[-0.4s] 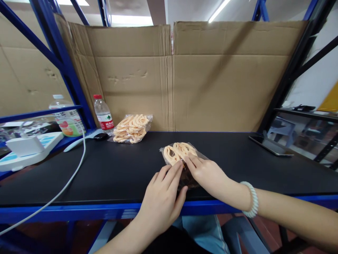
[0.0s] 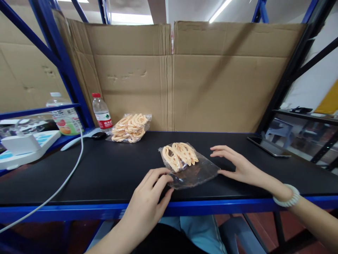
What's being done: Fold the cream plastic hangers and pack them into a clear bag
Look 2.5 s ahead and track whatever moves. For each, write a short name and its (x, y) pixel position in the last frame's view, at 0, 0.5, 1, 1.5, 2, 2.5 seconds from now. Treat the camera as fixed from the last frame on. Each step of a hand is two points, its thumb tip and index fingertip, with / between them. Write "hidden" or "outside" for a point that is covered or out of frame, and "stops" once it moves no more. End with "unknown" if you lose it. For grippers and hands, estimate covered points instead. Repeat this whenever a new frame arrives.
clear bag of cream hangers: (186, 164) (184, 167) (184, 172) (185, 171) (186, 174) (198, 186)
left hand: (169, 186)/(175, 182) (161, 183)/(162, 188) (163, 173)/(167, 173) (159, 180)/(172, 175) (163, 206)/(169, 181) (163, 201)/(173, 199)
right hand: (220, 168)/(214, 158) (215, 172)/(218, 176) (212, 174)/(214, 176) (215, 179)/(200, 174) (217, 205)/(208, 181) (240, 193)/(232, 194)

